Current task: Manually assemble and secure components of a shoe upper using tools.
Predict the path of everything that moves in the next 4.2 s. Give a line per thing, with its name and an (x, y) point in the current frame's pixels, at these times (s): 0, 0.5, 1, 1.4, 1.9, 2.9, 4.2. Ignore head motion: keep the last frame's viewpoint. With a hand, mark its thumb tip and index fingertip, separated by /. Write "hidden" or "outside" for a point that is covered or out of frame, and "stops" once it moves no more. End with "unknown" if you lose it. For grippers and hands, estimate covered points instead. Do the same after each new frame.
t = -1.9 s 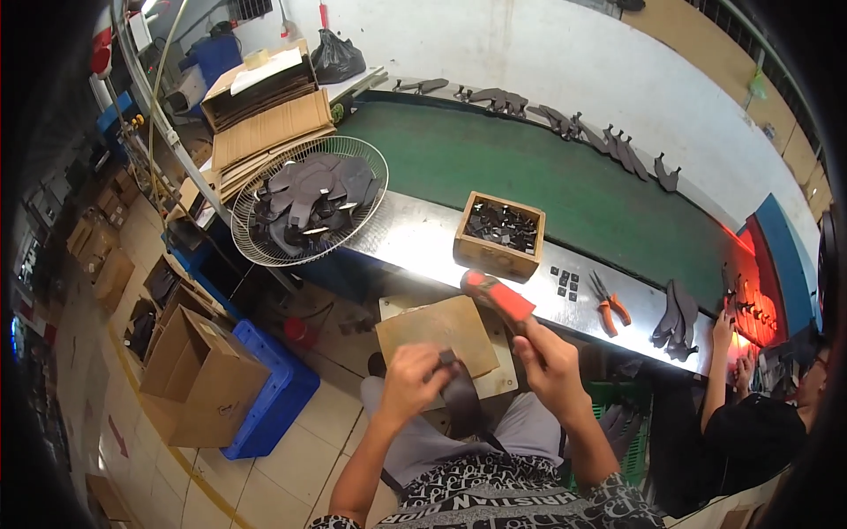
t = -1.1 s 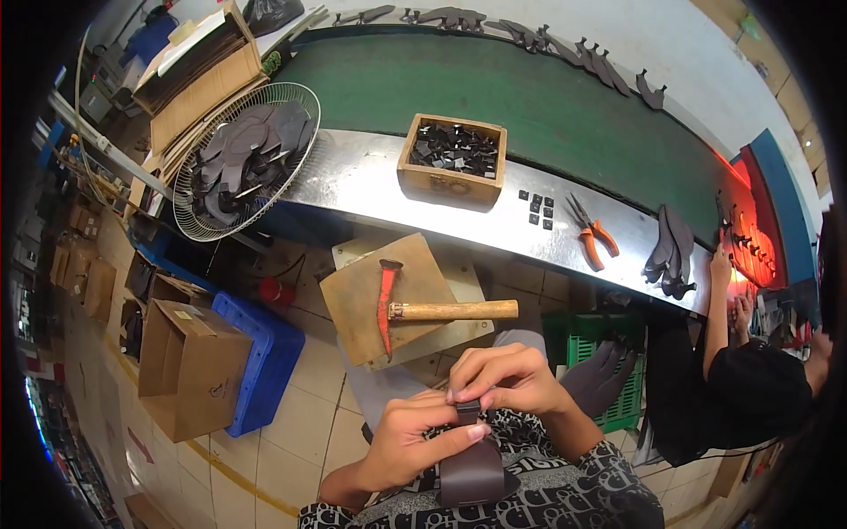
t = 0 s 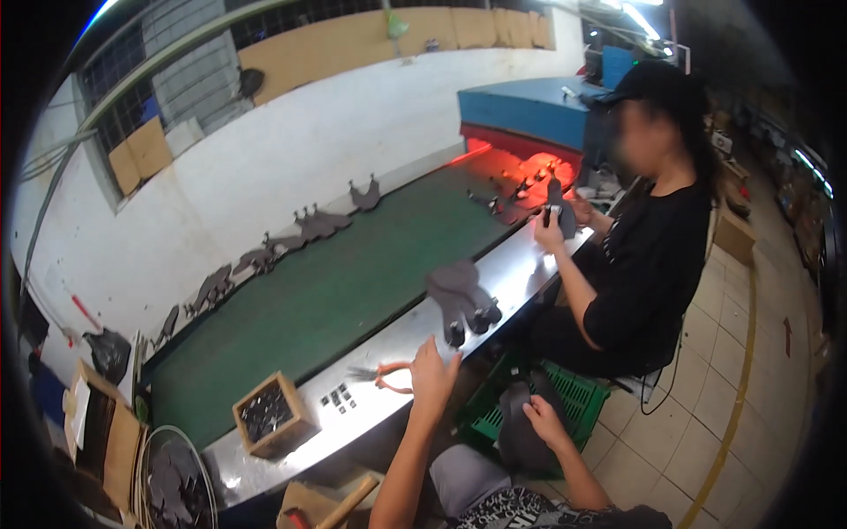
red-headed hammer with wooden handle: (331, 516) (331, 516) (338, 517) (343, 517) (421, 452) (346, 421) (295, 482)
dark high-heeled shoe sole: (447, 302) (390, 295) outside outside outside stops
small black heel tip: hidden hidden hidden hidden hidden (285, 447) (312, 526)
left hand: (455, 356)/(429, 340) (355, 289)/(352, 275) (250, 490)/(247, 482) outside/(284, 528) (296, 493)/(264, 488) (283, 457)/(271, 445) outside/(289, 528)
right hand: (518, 407)/(519, 406) (513, 412)/(519, 394) (362, 509)/(349, 495) (372, 518)/(357, 489) (418, 474)/(422, 466) (339, 464)/(330, 455) (322, 527)/(311, 517)

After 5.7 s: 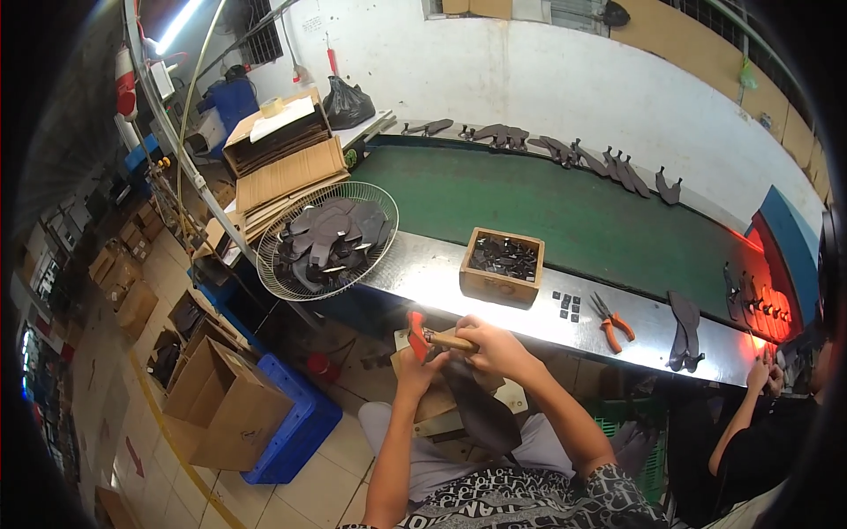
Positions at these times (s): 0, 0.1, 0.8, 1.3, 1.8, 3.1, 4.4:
red-headed hammer with wooden handle: (437, 339) (440, 336) (467, 346) (471, 353) (485, 345) (462, 369) (469, 362)
dark high-heeled shoe sole: (476, 403) (477, 404) (477, 407) (484, 407) (478, 404) (499, 477) (491, 399)
small black heel tip: hidden hidden hidden (443, 350) (446, 350) (493, 422) hidden
left hand: (445, 352)/(440, 341) (446, 352)/(442, 341) (453, 355)/(450, 344) (463, 369)/(415, 317) (458, 360)/(444, 333) (501, 435)/(506, 441) (460, 373)/(447, 343)
right hand: (466, 352)/(452, 338) (466, 352)/(451, 332) (486, 380)/(480, 345) (489, 384)/(483, 347) (500, 379)/(497, 343) (493, 412)/(483, 408) (488, 380)/(491, 368)

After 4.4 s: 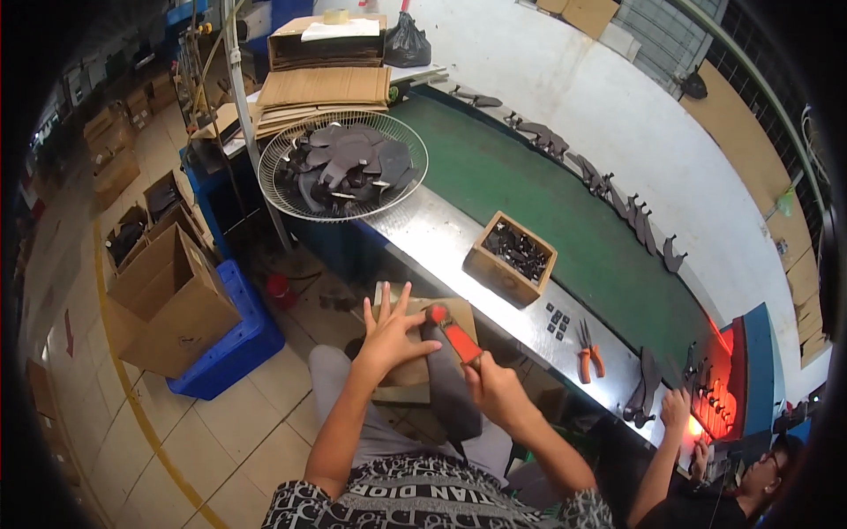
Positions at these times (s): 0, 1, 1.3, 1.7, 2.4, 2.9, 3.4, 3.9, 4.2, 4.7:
red-headed hammer with wooden handle: (462, 346) (453, 342) (462, 345) (462, 345) (462, 345) (462, 345) (462, 345) (472, 342) (550, 394) (561, 411)
dark high-heeled shoe sole: (450, 386) (471, 461) (495, 470) (553, 492) (481, 292) (359, 150) stops
dark high-heeled shoe sole: hidden hidden hidden (678, 376) (678, 376) (661, 376) (584, 378) (447, 386) stops
small black heel tip: hidden (476, 401) (509, 418) (569, 457) hidden hidden hidden hidden hidden hidden
left hand: (434, 351)/(429, 317) (476, 416)/(489, 419) (506, 432)/(514, 439) (563, 466)/(565, 477) (435, 232)/(431, 239) (344, 184)/(334, 166) (537, 383)/(552, 312) (424, 310)/(407, 300) (455, 286)/(439, 261) (501, 254)/(501, 251)
right hand: (473, 370)/(478, 359) (475, 373)/(479, 352) (540, 475)/(512, 462) (561, 527)/(546, 512) (574, 438)/(559, 439) (645, 390)/(645, 397) (553, 368)/(546, 350) (486, 387)/(492, 373) (520, 396)/(525, 392) (542, 401)/(543, 389)

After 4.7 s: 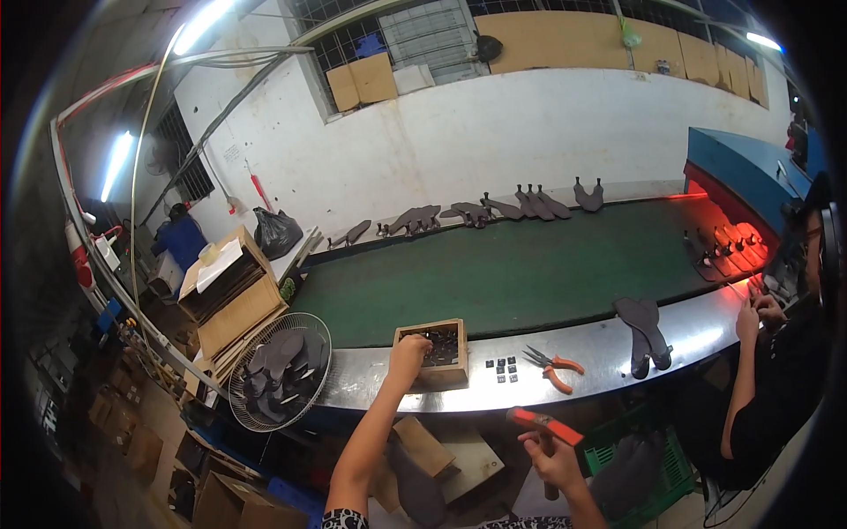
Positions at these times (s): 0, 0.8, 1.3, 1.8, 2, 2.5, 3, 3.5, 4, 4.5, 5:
red-headed hammer with wooden handle: (547, 439) (467, 437) (447, 430) (397, 418) (400, 427) (397, 436) (403, 433) (395, 440) (395, 441) (423, 416) (424, 448)
dark high-heeled shoe sole: (416, 487) (416, 487) (416, 487) (437, 483) (440, 484) (442, 487) (440, 484) (443, 487) (449, 488) (445, 485) outside
small black heel tip: hidden (422, 462) (419, 452) (395, 436) (393, 442) hidden hidden hidden hidden (406, 456) (432, 498)
left hand: (432, 348)/(431, 345) (413, 468)/(412, 457) (407, 457)/(385, 439) (404, 442)/(392, 435) (406, 445)/(394, 435) (402, 446)/(393, 437) (402, 448)/(395, 437) (403, 447)/(396, 436) (422, 455)/(364, 425) (411, 462)/(409, 451) (437, 510)/(452, 511)
right hand: (526, 442)/(524, 431) (434, 466)/(425, 433) (426, 462)/(418, 435) (399, 433)/(393, 424) (404, 438)/(398, 430) (404, 441)/(395, 432) (414, 452)/(409, 440) (408, 455)/(402, 437) (415, 455)/(407, 437) (426, 434)/(410, 410) (432, 493)/(420, 493)

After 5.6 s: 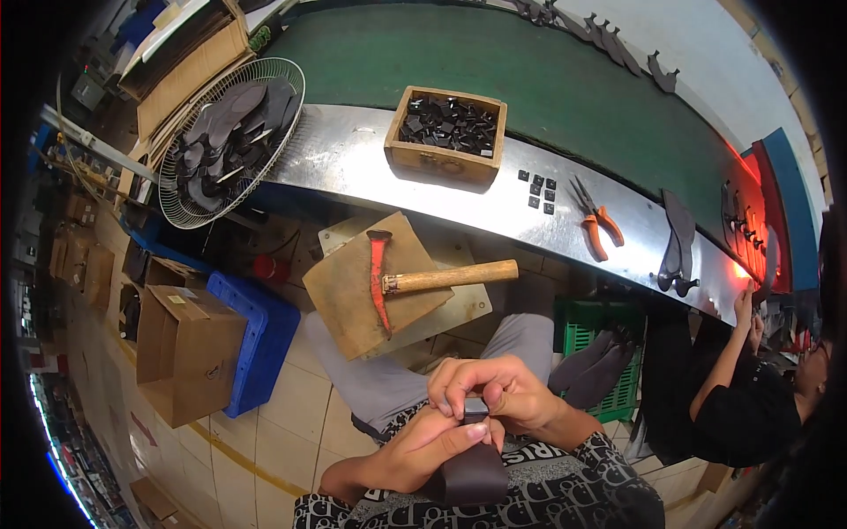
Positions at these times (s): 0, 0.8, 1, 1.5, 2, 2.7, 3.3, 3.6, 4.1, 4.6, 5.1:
red-headed hammer with wooden handle: (417, 280) (417, 280) (417, 280) (417, 280) (417, 280) (527, 277) (589, 304) (616, 287) (563, 317) (507, 299) (497, 282)
dark high-heeled shoe sole: (474, 468) (467, 450) (443, 410) (225, 112) (211, 116) stops
dark high-heeled shoe sole: (678, 241) (678, 241) (678, 241) (683, 238) (592, 248) (403, 321) (385, 293) stops
small black heel tip: (474, 407) (475, 387) (473, 352) hidden hidden hidden hidden hidden hidden hidden hidden
small black heel tip: hidden hidden hidden hidden hidden hidden hidden (465, 138) (452, 372) (427, 363) (426, 366)
left hand: (478, 431)/(482, 444) (482, 408)/(484, 426) (468, 365)/(475, 386) (230, 105)/(230, 108) (536, 309)/(543, 189) (351, 231)/(334, 222) (423, 135)/(441, 131) (459, 153)/(466, 133) (439, 383)/(433, 355) (417, 373)/(390, 336) (425, 374)/(407, 353)
right hand: (498, 391)/(448, 412) (509, 374)/(455, 398) (488, 335)/(453, 346) (681, 259)/(694, 270) (615, 273)/(609, 247) (511, 298)/(528, 299) (559, 318)/(551, 332) (573, 304)/(567, 298) (472, 377)/(464, 352) (439, 373)/(431, 350) (438, 363)/(430, 344)

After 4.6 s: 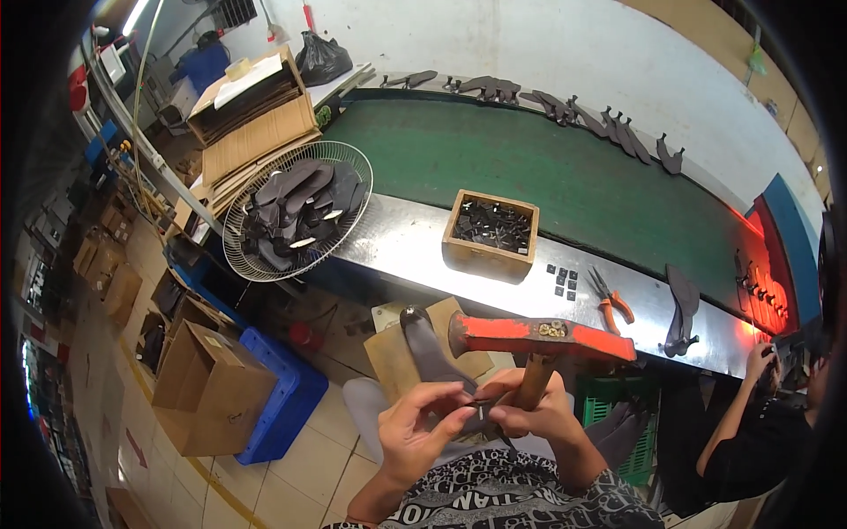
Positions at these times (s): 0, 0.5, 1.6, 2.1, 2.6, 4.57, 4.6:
red-headed hammer with wooden handle: (541, 356) (536, 345) (425, 296) (414, 327) (413, 329) (456, 328) (454, 329)
dark high-heeled shoe sole: (431, 354) (431, 354) (453, 390) (459, 394) (461, 394) (454, 390) (454, 391)
small black heel tip: (479, 406) (479, 408) (420, 325) hidden hidden hidden hidden
left hand: (471, 414)/(454, 383) (479, 412)/(466, 396) (428, 336)/(417, 323) stops
right hand: (488, 415)/(482, 397) (487, 407)/(481, 393) (433, 329)/(428, 316) (441, 341)/(424, 327) (442, 337)/(428, 326) (477, 374)/(476, 343) (476, 374)/(475, 343)

